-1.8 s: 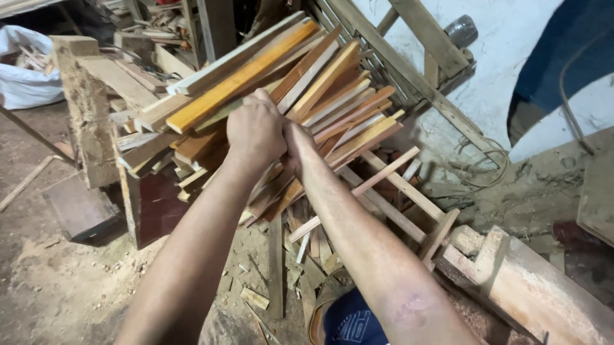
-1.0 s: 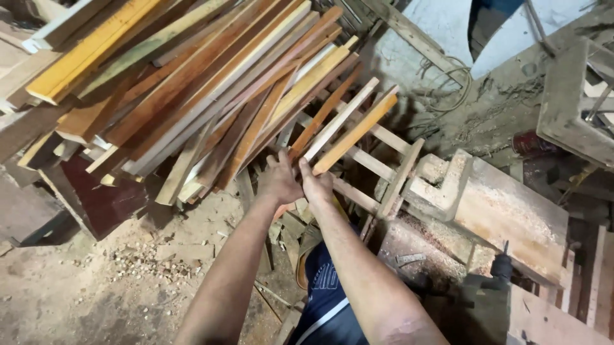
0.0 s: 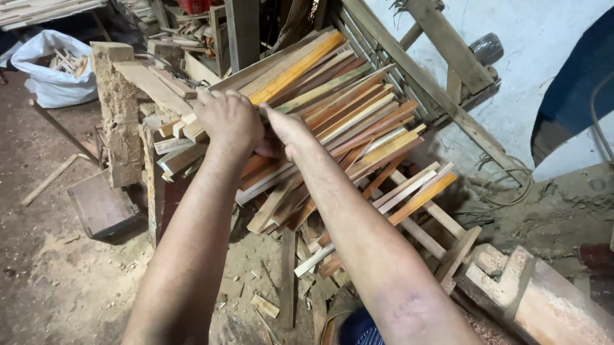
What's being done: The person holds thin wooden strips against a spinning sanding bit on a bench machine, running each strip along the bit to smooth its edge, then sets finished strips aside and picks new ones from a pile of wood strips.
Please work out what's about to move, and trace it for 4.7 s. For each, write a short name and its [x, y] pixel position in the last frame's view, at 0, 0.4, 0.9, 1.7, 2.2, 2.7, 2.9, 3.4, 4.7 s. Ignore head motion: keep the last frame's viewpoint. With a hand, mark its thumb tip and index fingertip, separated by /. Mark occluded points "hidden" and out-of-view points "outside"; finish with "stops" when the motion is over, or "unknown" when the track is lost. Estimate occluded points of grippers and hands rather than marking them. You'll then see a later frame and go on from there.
bunch of yellow-orange and greenish strips: [278, 81] [295, 89] [316, 89] [392, 155] [394, 187] [390, 223] stops
pale pink wooden strip: hidden hidden hidden [392, 158] [392, 158] [392, 158] [395, 167] [409, 183] hidden
whitish wooden strip: hidden hidden hidden [340, 110] [340, 110] [340, 110] [336, 97] [387, 127] [375, 190]
bunch of pale and yellow strips: hidden hidden hidden hidden [333, 106] [333, 106] [333, 94] [367, 121] [365, 114]
left hand: [245, 105]/[231, 105] [270, 147]/[254, 132] [287, 144]/[276, 142] [311, 220]/[309, 201] [333, 252]/[330, 231] [350, 129]/[296, 109] [319, 133]/[299, 118] [334, 194]/[336, 165] [322, 147]/[316, 140]
right hand: [251, 105]/[269, 120] [262, 101]/[272, 117] [277, 118]/[288, 134] [316, 197]/[317, 213] [332, 219]/[341, 230] [361, 171]/[350, 183] [351, 149]/[338, 162] [351, 180]/[370, 194] [337, 130]/[343, 152]

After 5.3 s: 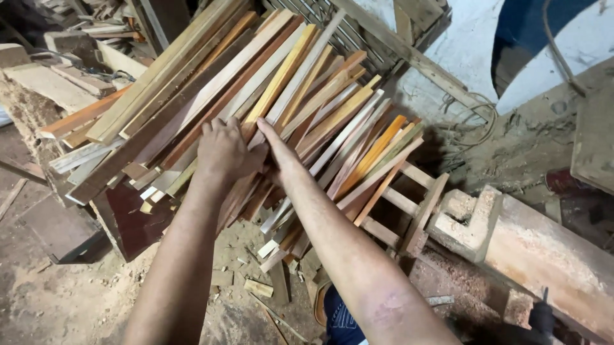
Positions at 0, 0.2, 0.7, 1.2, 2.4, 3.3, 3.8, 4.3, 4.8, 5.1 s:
white wooden strip: hidden [244, 118] [244, 118] [244, 118] [242, 123] [360, 165] [352, 194] hidden hidden hidden
bunch of pale and yellow strips: [286, 91] [294, 104] [345, 172] [348, 168] [324, 143] hidden hidden hidden hidden hidden
grey-white wooden strip: hidden hidden hidden hidden [391, 202] [391, 202] [389, 219] [392, 209] [414, 214] [414, 214]
yellow wooden strip: hidden hidden hidden hidden hidden [322, 161] [321, 161] [324, 173] [317, 175] [313, 180]
left hand: [256, 142]/[236, 134] [263, 169]/[246, 146] [325, 210]/[310, 187] [322, 212]/[308, 185] [247, 165]/[222, 148] [337, 214]/[323, 206] [323, 184]/[300, 169] [333, 206]/[318, 179] [325, 205]/[320, 187] [316, 195]/[302, 186]
right hand: [258, 121]/[269, 145] [260, 131]/[266, 146] [324, 174]/[341, 189] [357, 187]/[366, 196] [251, 136]/[255, 146] [349, 189]/[351, 188] [359, 204]/[371, 199] [375, 214]/[388, 203] [347, 210]/[357, 193] [345, 205]/[361, 192]

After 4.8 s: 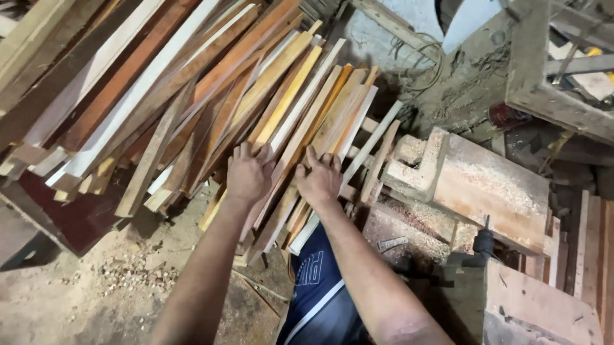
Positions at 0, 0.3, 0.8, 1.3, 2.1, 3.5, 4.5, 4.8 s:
white wooden strip: hidden hidden [328, 144] [317, 137] [294, 142] [556, 211] [596, 244] [604, 249]
yellow wooden strip: [264, 137] [262, 143] [330, 161] [334, 161] [329, 169] stops
left hand: [276, 166]/[268, 149] [266, 159]/[250, 151] [306, 163]/[297, 161] [312, 175]/[300, 179] [273, 177]/[261, 164] [445, 175]/[449, 166] [470, 205]/[479, 199] [475, 206]/[485, 198]
right hand: [298, 169]/[308, 150] [294, 163]/[311, 148] [326, 150]/[337, 151] [320, 155]/[324, 167] [288, 167]/[284, 142] [525, 212]/[529, 198] [516, 226]/[529, 211] [509, 223]/[520, 212]

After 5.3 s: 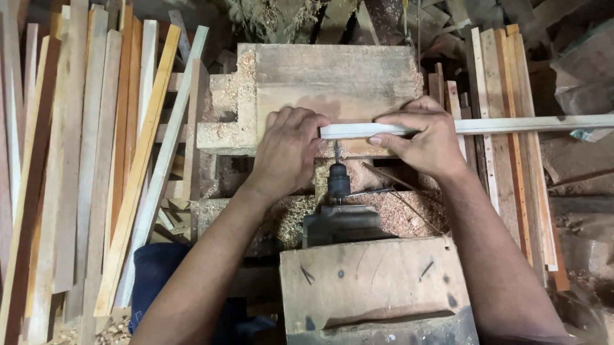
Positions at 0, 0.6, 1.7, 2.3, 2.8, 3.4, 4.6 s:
white wooden strip: [470, 126] [470, 129] [450, 130] [448, 136] [438, 132] [419, 129] [396, 138]
left hand: [320, 141]/[325, 127] [324, 141]/[326, 123] [298, 143]/[299, 126] [298, 150]/[304, 133] [317, 141]/[316, 130] [299, 144]/[298, 131] [313, 146]/[308, 134]
right hand: [374, 139]/[378, 122] [369, 139]/[374, 124] [373, 141]/[380, 121] [376, 143]/[381, 127] [361, 142]/[367, 124] [370, 142]/[377, 123] [368, 148]/[375, 131]

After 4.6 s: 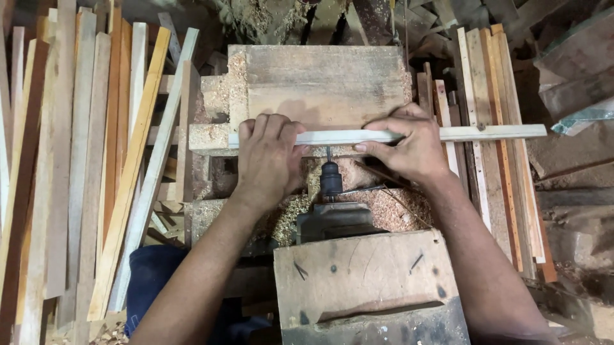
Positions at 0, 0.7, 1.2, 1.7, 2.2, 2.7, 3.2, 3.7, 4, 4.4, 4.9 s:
white wooden strip: [386, 136] [374, 129] [364, 124] [355, 131] [342, 129] [338, 135] [325, 130] [319, 128] [309, 130] [307, 137] [292, 131]
left hand: [305, 145]/[300, 134] [300, 143]/[299, 128] [294, 134]/[293, 123] [304, 143]/[297, 131] [303, 142]/[300, 126] [302, 145]/[300, 133] [306, 142]/[301, 126] [300, 138]/[295, 127] [307, 141]/[302, 127] [305, 143]/[302, 134] [307, 141]/[302, 128]
right hand: [359, 147]/[365, 130] [364, 141]/[371, 122] [365, 136]/[370, 117] [356, 142]/[363, 125] [355, 142]/[363, 123] [352, 146]/[359, 128] [357, 142]/[362, 123] [364, 140]/[369, 121] [354, 143]/[360, 125] [352, 150]/[360, 131] [356, 143]/[362, 126]

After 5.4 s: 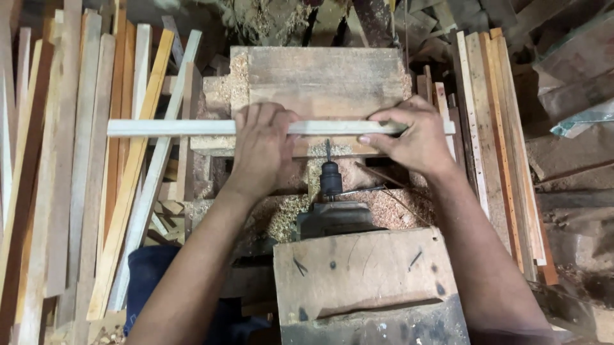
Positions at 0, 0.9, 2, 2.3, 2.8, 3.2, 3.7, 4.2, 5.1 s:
white wooden strip: [282, 127] [265, 127] [242, 132] [236, 134] [222, 132] [217, 136] [206, 132] [193, 134] [181, 137]
right hand: [363, 139]/[369, 122] [361, 139]/[368, 122] [354, 143]/[361, 122] [355, 143]/[361, 125] [353, 142]/[358, 123] [354, 146]/[358, 129] [350, 141]/[354, 125] [350, 135]/[355, 116] [351, 139]/[354, 119]

